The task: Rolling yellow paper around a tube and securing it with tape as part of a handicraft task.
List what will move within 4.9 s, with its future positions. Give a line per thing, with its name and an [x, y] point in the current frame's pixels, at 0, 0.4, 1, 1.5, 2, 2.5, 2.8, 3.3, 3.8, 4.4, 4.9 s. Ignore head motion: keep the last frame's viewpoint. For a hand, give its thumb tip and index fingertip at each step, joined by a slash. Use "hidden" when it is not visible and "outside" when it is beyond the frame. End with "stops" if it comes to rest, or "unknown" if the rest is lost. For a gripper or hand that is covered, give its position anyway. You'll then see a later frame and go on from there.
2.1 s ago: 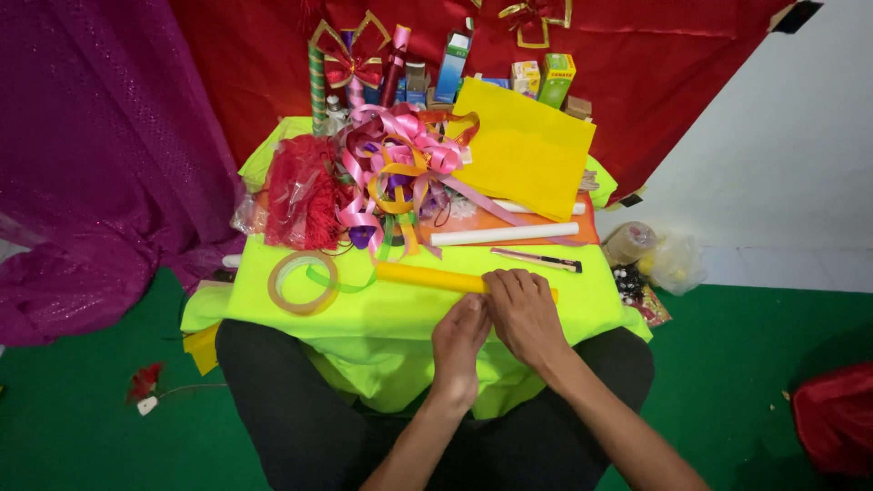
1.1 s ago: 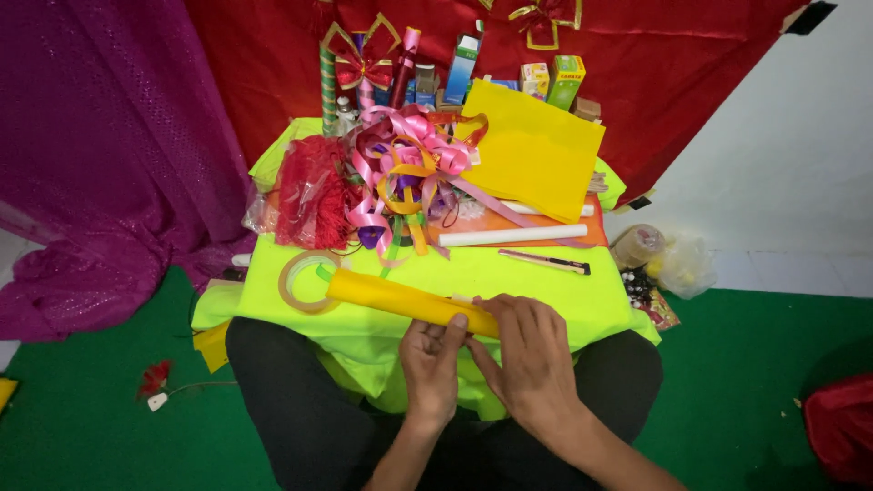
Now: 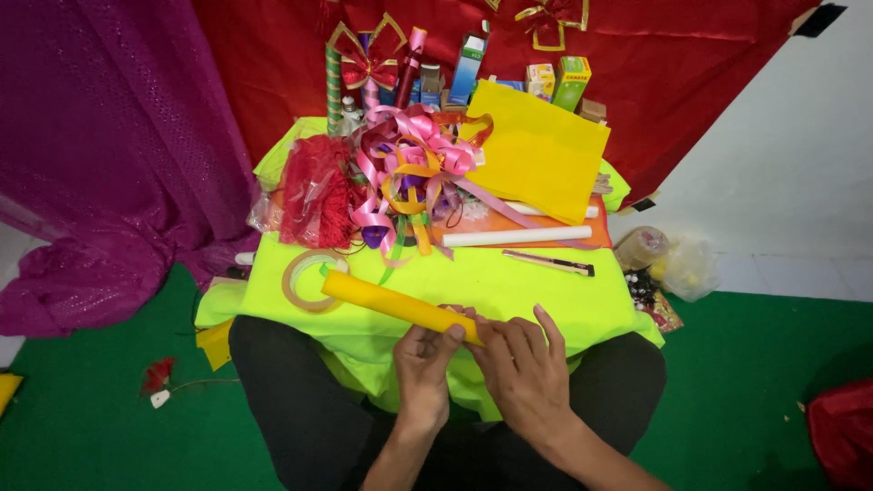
yellow paper-wrapped tube: [435, 319] [431, 324] [415, 321] [369, 305] [363, 308] [365, 311] [369, 312] [370, 315] [373, 313] [424, 321] [450, 334]
left hand: [462, 331]/[459, 311] [464, 339]/[462, 321] [430, 315]/[444, 332] [341, 299]/[383, 320] [339, 307]/[383, 328] [334, 311]/[381, 333] [340, 309]/[386, 334] [342, 308]/[386, 333] [346, 304]/[388, 332] [433, 332]/[443, 347] [437, 342]/[472, 326]
right hand: [479, 346]/[481, 323] [470, 360]/[473, 335] [453, 351]/[459, 329] [467, 388]/[456, 348] [461, 385]/[451, 356] [451, 400]/[447, 356] [458, 400]/[454, 361] [457, 398]/[458, 362] [456, 396]/[470, 364] [439, 338]/[432, 294] [433, 327]/[426, 307]

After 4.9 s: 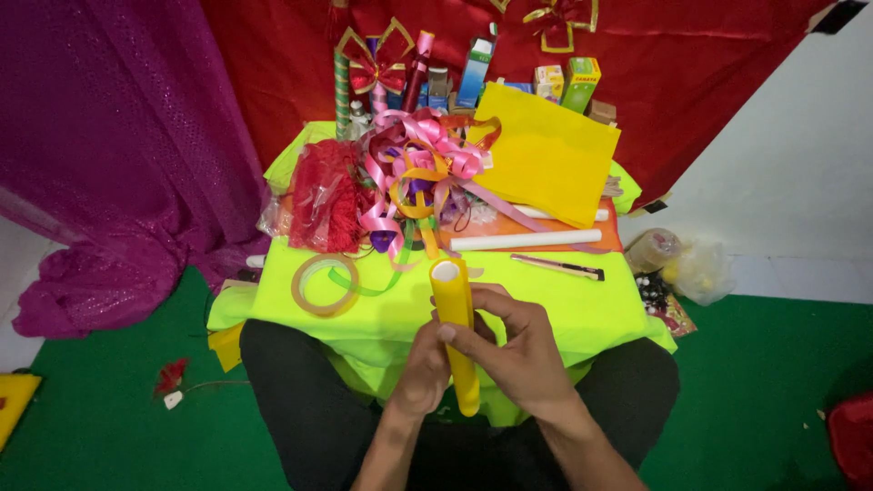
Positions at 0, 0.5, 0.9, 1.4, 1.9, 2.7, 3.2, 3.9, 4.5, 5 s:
yellow paper-wrapped tube: [460, 341] [458, 348] [459, 354] [467, 354] [469, 355] [466, 361] [458, 349] [443, 285] [424, 280] [425, 280]
left hand: [447, 349]/[482, 333] [435, 333]/[479, 324] [447, 329]/[474, 340] [456, 325]/[484, 321] [459, 320]/[486, 321] [454, 318]/[481, 319] [415, 288]/[457, 286] [451, 283]/[438, 260] [430, 272]/[423, 266] [438, 274]/[419, 269]
right hand: [443, 335]/[436, 314] [448, 322]/[451, 285] [449, 330]/[448, 292] [462, 326]/[469, 288] [465, 323]/[477, 277] [451, 318]/[461, 285] [479, 321]/[499, 260] [480, 329]/[478, 299] [512, 297]/[498, 293] [522, 294]/[503, 285]

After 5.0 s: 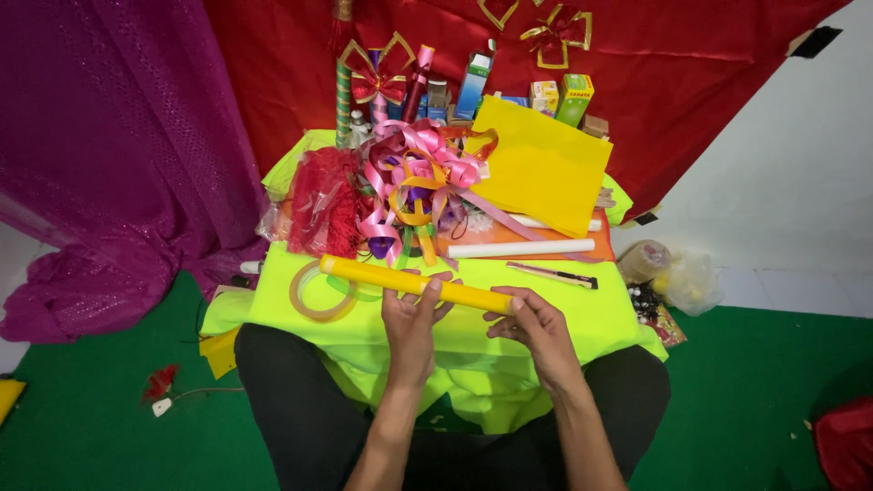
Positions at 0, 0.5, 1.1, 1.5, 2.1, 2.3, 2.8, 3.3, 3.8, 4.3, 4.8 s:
yellow paper-wrapped tube: [420, 286] [423, 284] [446, 289] [493, 278] [430, 288] [405, 277] [361, 263] [398, 205] [377, 189] [342, 188] [419, 229]
pale pink ribbon strip: [501, 217] [501, 217] [501, 217] [501, 217] [501, 217] [501, 217] [493, 209] [454, 164] [509, 120] [499, 139] [505, 288]
left hand: [434, 280]/[414, 276] [411, 276]/[418, 271] [422, 294]/[437, 285] [434, 328]/[449, 306] [417, 244]/[435, 242] [370, 225]/[399, 231] [350, 208]/[364, 219] [431, 156]/[435, 166] [412, 151]/[411, 153] [382, 161]/[374, 164] [470, 224]/[465, 225]
right hand: [516, 300]/[496, 291] [515, 296]/[500, 287] [492, 286]/[479, 279] [527, 260]/[522, 252] [431, 268]/[447, 260] [437, 246]/[443, 241] [450, 219]/[440, 209] [488, 171]/[449, 133] [547, 149]/[525, 99] [623, 141]/[628, 100] [503, 232]/[483, 198]

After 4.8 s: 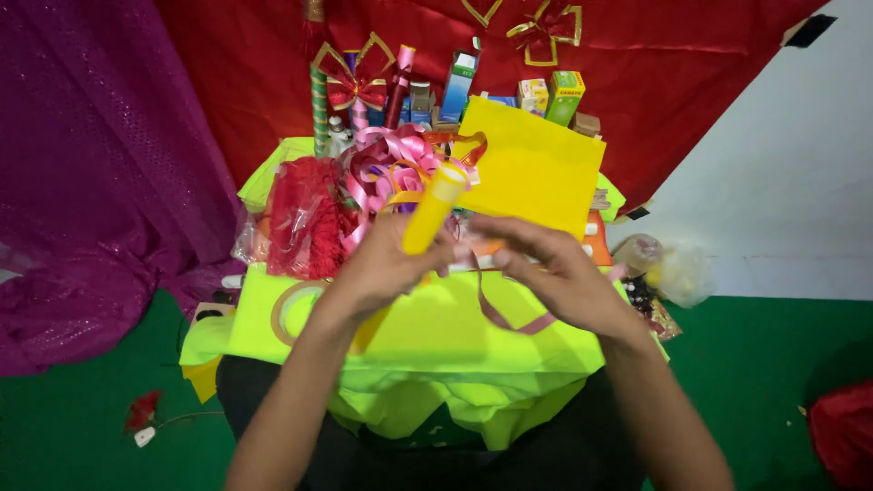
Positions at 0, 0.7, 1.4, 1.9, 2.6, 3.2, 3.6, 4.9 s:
yellow paper-wrapped tube: [406, 259] [420, 319] [435, 324] [419, 333] [341, 301] [374, 314] [382, 321] [384, 340]
pale pink ribbon strip: [499, 314] [515, 330] [526, 325] [533, 266] [526, 265] [552, 285] [558, 285] [565, 285]
left hand: [460, 252]/[455, 253] [457, 262]/[475, 240] [506, 317]/[493, 300] [479, 330]/[477, 328] [391, 293]/[391, 291] [436, 307]/[434, 314] [441, 294]/[441, 287] [455, 281]/[444, 311]
right hand: [495, 260]/[472, 224] [517, 276]/[511, 265] [502, 271]/[505, 255] [637, 169]/[645, 167] [678, 222]/[726, 205] [469, 302]/[469, 293] [469, 306]/[465, 295] [470, 287]/[475, 287]

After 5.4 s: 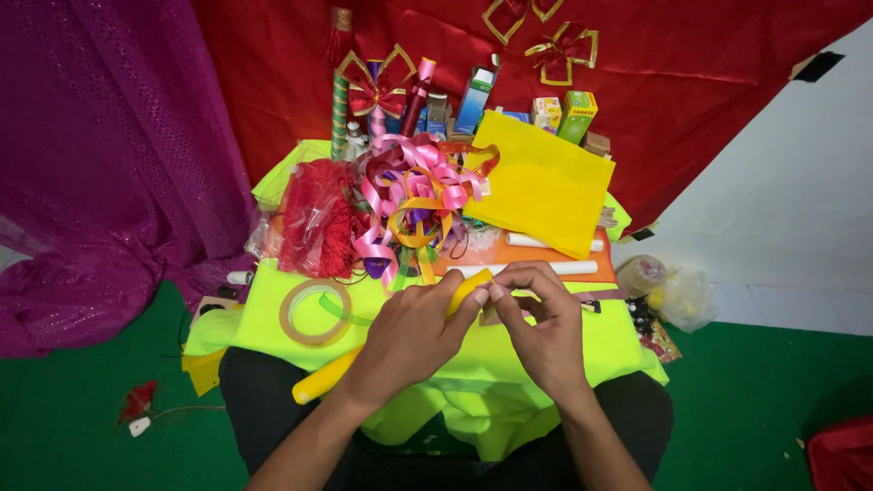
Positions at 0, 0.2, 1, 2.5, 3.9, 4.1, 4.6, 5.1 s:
yellow paper-wrapped tube: [393, 336] [391, 335] [392, 332] [427, 220] [518, 254] stops
pale pink ribbon strip: [578, 297] [578, 297] [577, 298] [573, 226] [535, 211] stops
green ribbon: [359, 321] [359, 321] [359, 321] [359, 321] [359, 321] [359, 321] [373, 189] [404, 225]
left hand: [481, 294]/[459, 313] [483, 297]/[458, 313] [481, 291]/[457, 308] [376, 177]/[382, 174] [332, 333]/[329, 318] [326, 330]/[321, 314] [320, 324]/[320, 309] [324, 338]/[326, 317]
right hand: [492, 287]/[490, 283] [492, 288]/[487, 286] [490, 287]/[481, 286] [486, 239]/[476, 208] [490, 269]/[475, 254] [376, 331]/[366, 298] [387, 205]/[388, 180] [475, 223]/[471, 212]

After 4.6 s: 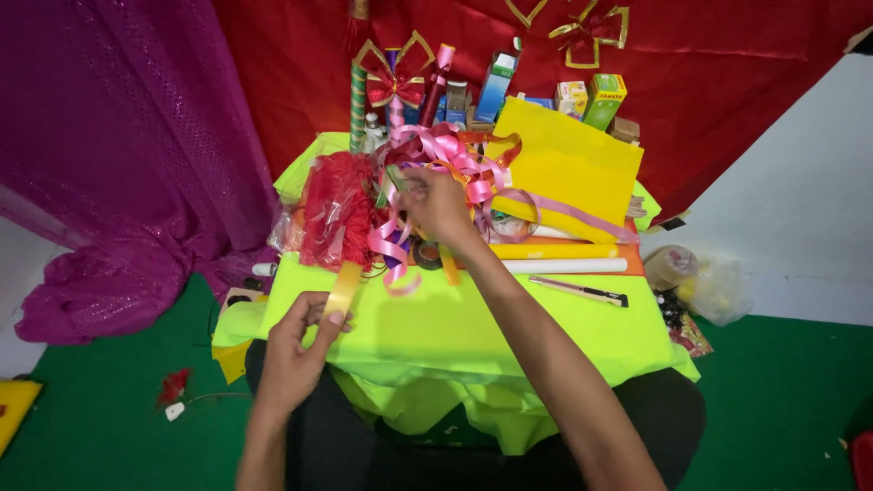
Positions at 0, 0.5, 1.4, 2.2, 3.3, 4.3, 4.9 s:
green ribbon: [391, 184] [423, 220] [423, 220] [381, 157] [430, 207] [381, 200] [381, 200]
pale yellow masking tape roll: hidden hidden hidden [336, 92] [409, 97] [424, 130] [476, 346]
tangled bunch of colorful ribbons: [435, 188] [435, 188] [437, 188] [441, 186] [450, 197] stops
left hand: [339, 319]/[339, 304] [343, 333]/[346, 312] [395, 226]/[394, 208] [318, 74]/[310, 88] [380, 70]/[386, 96] [402, 139]/[387, 119] [461, 379]/[477, 361]
right hand: [406, 200]/[407, 174] [495, 217]/[490, 206] [458, 229]/[458, 216] [464, 218]/[468, 212] [421, 183]/[414, 152] [479, 162]/[476, 117] [517, 351]/[505, 318]

